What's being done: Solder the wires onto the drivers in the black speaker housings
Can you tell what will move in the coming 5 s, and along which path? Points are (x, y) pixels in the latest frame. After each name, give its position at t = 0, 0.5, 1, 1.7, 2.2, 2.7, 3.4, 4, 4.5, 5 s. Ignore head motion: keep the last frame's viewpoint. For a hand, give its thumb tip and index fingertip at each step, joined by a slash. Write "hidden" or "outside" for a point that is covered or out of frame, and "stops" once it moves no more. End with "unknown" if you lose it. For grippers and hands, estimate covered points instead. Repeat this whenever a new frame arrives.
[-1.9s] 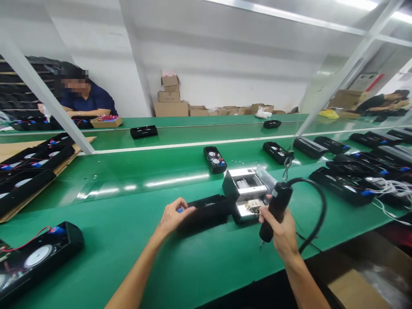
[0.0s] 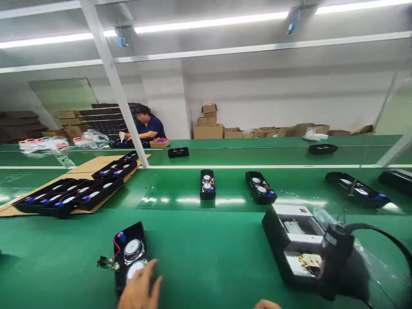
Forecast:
black electric screwdriver: (333, 260) (333, 260) (333, 260) (333, 260) (333, 260) (333, 260) (333, 260) (333, 260) (331, 256) outside
black speaker housing: (132, 262) (224, 275) (236, 278) (234, 275) (235, 281) (233, 261) (230, 258) (235, 272) (237, 278) (246, 268)
left hand: (152, 275)/(153, 262) (205, 283)/(215, 280) (211, 286)/(212, 268) (213, 277)/(217, 269) (215, 298)/(225, 287) (218, 272)/(222, 251) (218, 265)/(221, 246) (216, 291)/(222, 288) (218, 294)/(225, 297) (227, 287)/(234, 289)

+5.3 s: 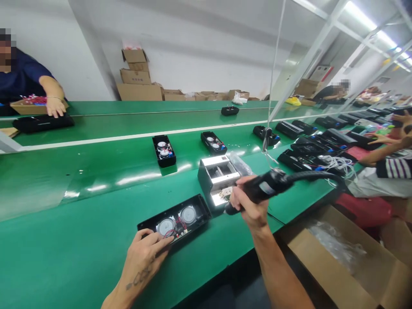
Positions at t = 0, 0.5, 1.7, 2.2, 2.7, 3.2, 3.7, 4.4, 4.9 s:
black electric screwdriver: (259, 190) (239, 211) (252, 172) (233, 203) (226, 205) (222, 219) (255, 174) (190, 216) (177, 223)
black speaker housing: (175, 223) (174, 223) (177, 224) (173, 223) (172, 222) (172, 223) (176, 223) (165, 224) (162, 220)
right hand: (234, 188)/(240, 185) (213, 209)/(218, 204) (228, 178)/(236, 174) (208, 205)/(214, 196) (202, 208)/(208, 202) (196, 217)/(204, 208) (231, 178)/(238, 174) (160, 228)/(171, 211) (155, 236)/(162, 226)

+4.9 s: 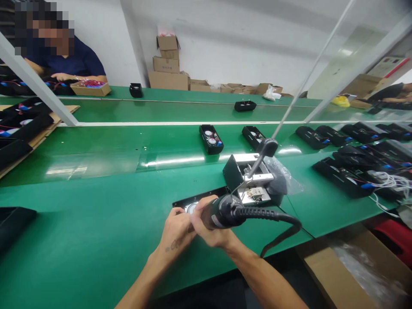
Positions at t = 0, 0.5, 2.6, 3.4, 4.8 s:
black electric screwdriver: (219, 213) (240, 205) (271, 191) stops
black speaker housing: (200, 207) (204, 217) (180, 144) stops
black speaker housing: (12, 227) (12, 227) (128, 248) (198, 236) (197, 227)
left hand: (194, 223)/(195, 231) (192, 224)/(194, 219) (176, 227)/(182, 209) (170, 246)/(178, 244) (173, 231)/(183, 221)
right hand: (192, 220)/(201, 212) (211, 208)/(219, 195) (194, 232)/(188, 224) (197, 219)/(188, 218) (194, 235)/(189, 230)

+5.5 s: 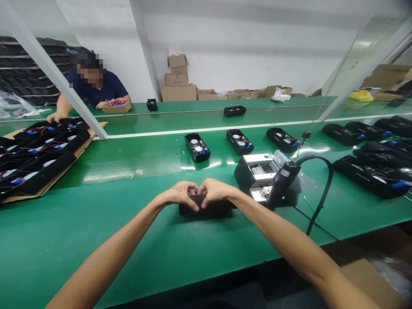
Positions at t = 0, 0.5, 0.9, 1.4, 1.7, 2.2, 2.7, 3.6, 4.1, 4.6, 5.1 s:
black electric screwdriver: (282, 185) (282, 185) (282, 185) (282, 185) (281, 185) (338, 181) (313, 203) (281, 203) (278, 203) (300, 192) (320, 181)
black speaker housing: (206, 203) (206, 206) (206, 204) (208, 209) (207, 216) (210, 212) (212, 212) (211, 211) (211, 211) (210, 213) (213, 206)
left hand: (197, 211)/(198, 196) (198, 213)/(199, 199) (198, 212)/(198, 200) (197, 224)/(200, 215) (190, 229)/(200, 230) (197, 223)/(205, 224) (200, 225)/(208, 225) (200, 224)/(207, 224) (200, 224)/(208, 224) (201, 224)/(207, 225) (204, 219)/(209, 218)
right hand: (203, 208)/(200, 202) (200, 213)/(203, 207) (200, 211)/(203, 205) (217, 202)/(211, 196) (270, 186)/(274, 184) (299, 174)/(308, 171) (274, 198)/(281, 189) (245, 200)/(249, 195) (246, 201)/(253, 196) unknown

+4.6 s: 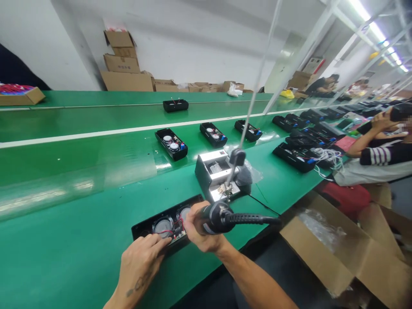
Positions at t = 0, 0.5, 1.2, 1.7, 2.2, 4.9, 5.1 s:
black electric screwdriver: (248, 191) (264, 176) (200, 211) (182, 218) (201, 205) (232, 187) (232, 187)
black speaker housing: (171, 226) (175, 223) (161, 227) (156, 223) (161, 226) (124, 157) (124, 157)
left hand: (159, 244)/(168, 241) (162, 236)/(169, 232) (164, 238)/(169, 230) (163, 233)/(165, 239) (165, 232)/(165, 222) (161, 248)/(172, 237) (134, 253)/(138, 244)

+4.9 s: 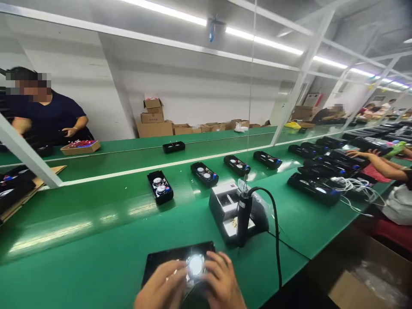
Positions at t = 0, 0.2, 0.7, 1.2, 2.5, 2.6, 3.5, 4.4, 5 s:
black electric screwdriver: (243, 218) (243, 218) (243, 218) (243, 218) (243, 218) (243, 218) (243, 218) (243, 218) (266, 221)
black speaker housing: (179, 269) (182, 269) (182, 268) (183, 268) (178, 257) (178, 259) (179, 254) (185, 272) (183, 278)
left hand: (179, 281)/(189, 270) (154, 284)/(159, 275) (164, 297)/(166, 280) (161, 292)/(177, 281) (171, 267)/(173, 248) (170, 267)/(174, 247) (170, 267)/(172, 249) (172, 297)/(182, 294) (176, 297)/(186, 288)
right hand: (204, 281)/(199, 278) (207, 281)/(197, 268) (196, 276)/(182, 285) (194, 286)/(186, 293) (175, 271)/(178, 256) (175, 271)/(178, 256) (176, 265)/(176, 254) (211, 269)/(205, 267) (249, 217)/(256, 213)

